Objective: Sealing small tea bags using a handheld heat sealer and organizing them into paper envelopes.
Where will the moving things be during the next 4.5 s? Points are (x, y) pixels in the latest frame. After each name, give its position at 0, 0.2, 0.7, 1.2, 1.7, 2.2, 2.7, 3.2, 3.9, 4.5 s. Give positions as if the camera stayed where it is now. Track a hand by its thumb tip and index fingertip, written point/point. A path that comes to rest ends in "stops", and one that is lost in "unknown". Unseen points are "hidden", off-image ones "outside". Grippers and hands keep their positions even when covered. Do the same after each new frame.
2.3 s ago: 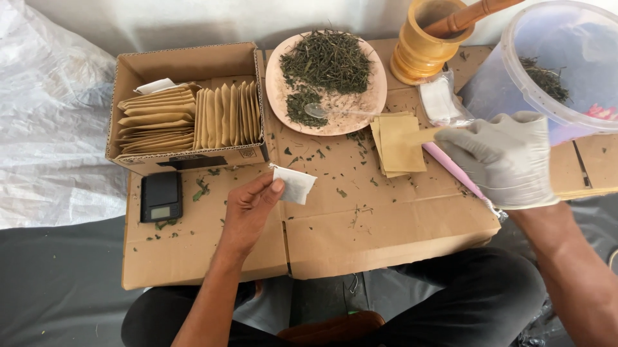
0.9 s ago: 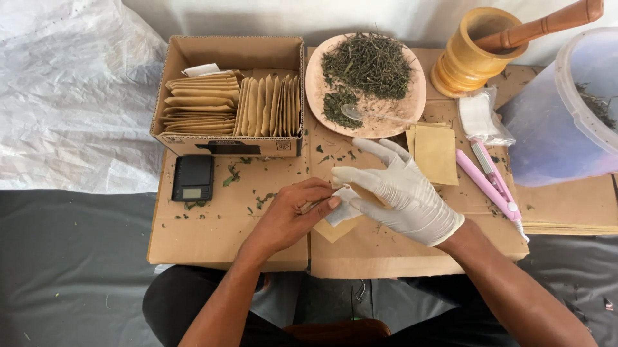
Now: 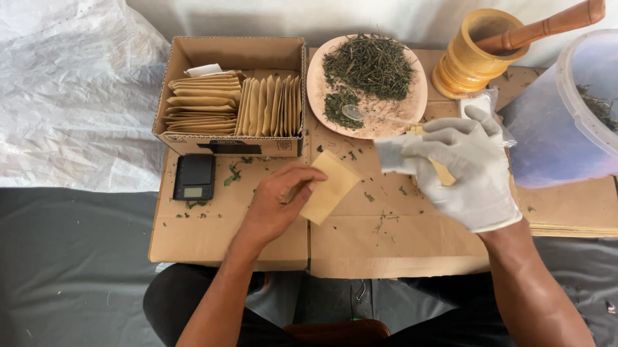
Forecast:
white tea bag: (396, 154) (389, 165) (358, 185) (373, 211) (373, 216) (367, 217) hidden hidden hidden hidden
brown paper envelope: (330, 186) (334, 189) (335, 183) (354, 176) (366, 177) (358, 177) (364, 186) (364, 184) (368, 200) (364, 207)
left hand: (314, 185)/(326, 178) (320, 186)/(327, 187) (328, 180)/(332, 177) (365, 168)/(357, 174) (377, 174)/(366, 173) (360, 179)/(355, 186) (363, 187)/(358, 193) (362, 191)/(359, 196) (380, 227)/(384, 169) (369, 232)/(376, 177)
right hand: (419, 154)/(408, 156) (371, 197)/(372, 174) (351, 183)/(358, 184) (361, 188)/(380, 191) (359, 190)/(381, 191) (354, 195)/(373, 196) (363, 191)/(369, 190) (375, 182)/(380, 186) (369, 209)/(360, 197) (366, 214)/(357, 186)

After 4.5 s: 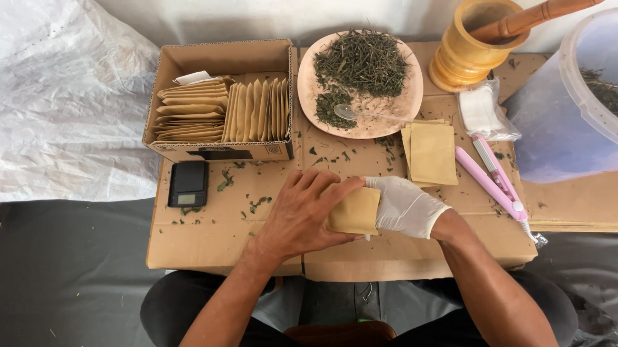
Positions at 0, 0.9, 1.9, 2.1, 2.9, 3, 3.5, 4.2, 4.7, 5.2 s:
white tea bag: hidden hidden (377, 178) (373, 177) (349, 170) (348, 170) (351, 169) hidden hidden hidden
brown paper envelope: (354, 210) (354, 208) (347, 197) (345, 193) (338, 183) (337, 181) (337, 178) (346, 167) (360, 159) (358, 174)
left hand: (359, 236)/(362, 181) (371, 244)/(362, 177) (373, 228)/(338, 167) (372, 223)/(335, 165) (361, 193)/(325, 160) (361, 192)/(324, 159) (360, 189)/(325, 159) (365, 175)/(339, 149) (360, 193)/(312, 132) (305, 164)/(339, 150)
right hand: (358, 217)/(349, 188) (367, 205)/(355, 178) (395, 170)/(388, 167) (392, 171)/(385, 171) (352, 177)/(357, 168) (354, 176)/(355, 169) (353, 178)/(354, 170) (344, 179)/(351, 168) (376, 161)/(382, 157) (389, 186)/(372, 169)

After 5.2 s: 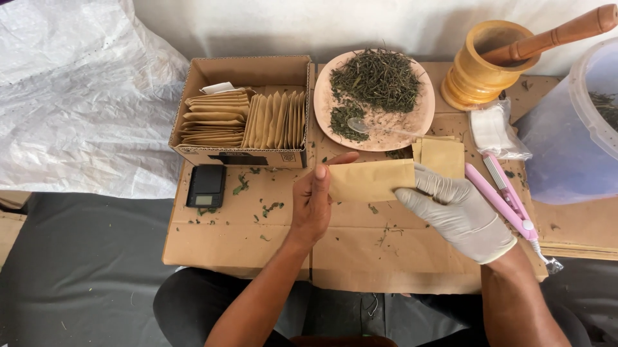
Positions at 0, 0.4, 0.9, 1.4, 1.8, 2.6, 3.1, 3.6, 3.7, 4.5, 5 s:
brown paper envelope: (372, 181) (373, 191) (372, 198) (377, 188) (367, 169) (362, 208) (361, 217) (363, 221) (361, 218) (349, 192) (355, 190)
left hand: (322, 169)/(355, 159) (326, 179)/(359, 173) (368, 199)/(368, 182) (372, 206)/(374, 175) (360, 186)/(358, 173) (367, 199)/(363, 193) (357, 186)/(360, 185) (348, 185)/(354, 177) (349, 187)/(355, 178) (345, 182)/(339, 190) (352, 182)/(323, 193)
right hand: (401, 195)/(386, 177) (388, 215)/(371, 197) (388, 215)/(374, 194) (383, 205)/(373, 184) (396, 176)/(410, 152) (372, 208)/(383, 195) (372, 192)/(371, 187) (373, 187)/(368, 175) (371, 192)/(371, 171) (491, 166)/(508, 155) (499, 205)/(518, 187)

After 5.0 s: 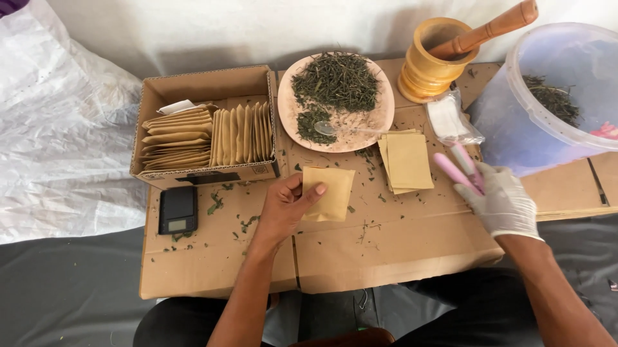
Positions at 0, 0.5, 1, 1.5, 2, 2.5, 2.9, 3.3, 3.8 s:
brown paper envelope: (326, 194) (356, 204) (361, 215) (360, 215) (354, 214) (349, 211) (342, 210) (339, 208) (342, 202)
pink handheld heat sealer: (463, 172) (435, 193) (386, 193) (383, 193) (374, 193) (376, 189) (362, 186) (356, 184) (359, 178)
left hand: (322, 186)/(296, 201) (352, 198)/(355, 201) (359, 206)/(360, 201) (363, 207)/(364, 200) (352, 202)/(351, 179) (350, 199)/(347, 177) (348, 198)/(345, 175) (342, 196)/(339, 175) (347, 198)/(346, 180)
right hand: (460, 186)/(474, 167) (438, 218)/(434, 181) (389, 219)/(389, 186) (388, 214)/(387, 186) (379, 214)/(375, 189) (376, 210)/(372, 188) (367, 208)/(362, 179) (364, 203)/(362, 179) (369, 194)/(366, 171)

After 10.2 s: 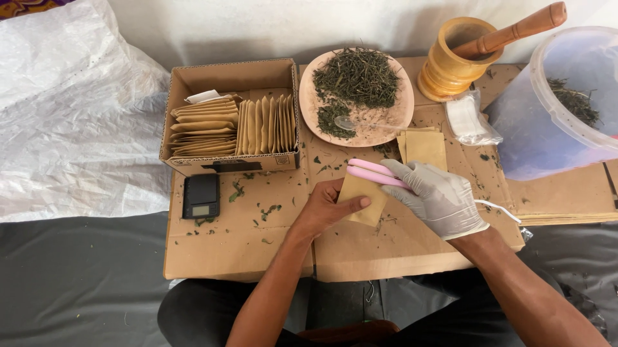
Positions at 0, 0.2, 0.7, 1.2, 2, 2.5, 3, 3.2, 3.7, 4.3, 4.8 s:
brown paper envelope: (363, 198) (363, 197) (362, 197) (361, 197) (361, 197) (362, 196) (368, 191) (364, 185) (343, 175) (218, 111) (235, 104)
pink handheld heat sealer: (384, 174) (384, 175) (383, 172) (383, 173) (383, 174) (383, 173) (421, 157) (473, 134) (479, 168) (470, 173) (473, 175)
left hand: (371, 201)/(372, 191) (371, 200)/(370, 190) (369, 199)/(370, 188) (369, 199)/(370, 188) (370, 201)/(369, 190) (371, 199)/(371, 191) (367, 199)/(372, 178) (365, 194)/(361, 160) (349, 182)/(336, 144) (226, 118)/(205, 71) (240, 115)/(214, 72)
right hand: (390, 188)/(390, 166) (389, 185)/(387, 163) (388, 184)/(385, 161) (389, 183)/(385, 161) (390, 185)/(387, 162) (390, 187)/(387, 162) (423, 174)/(406, 131) (468, 151)/(481, 118) (477, 178)/(488, 162) (465, 186)/(479, 174) (472, 177)/(487, 153)

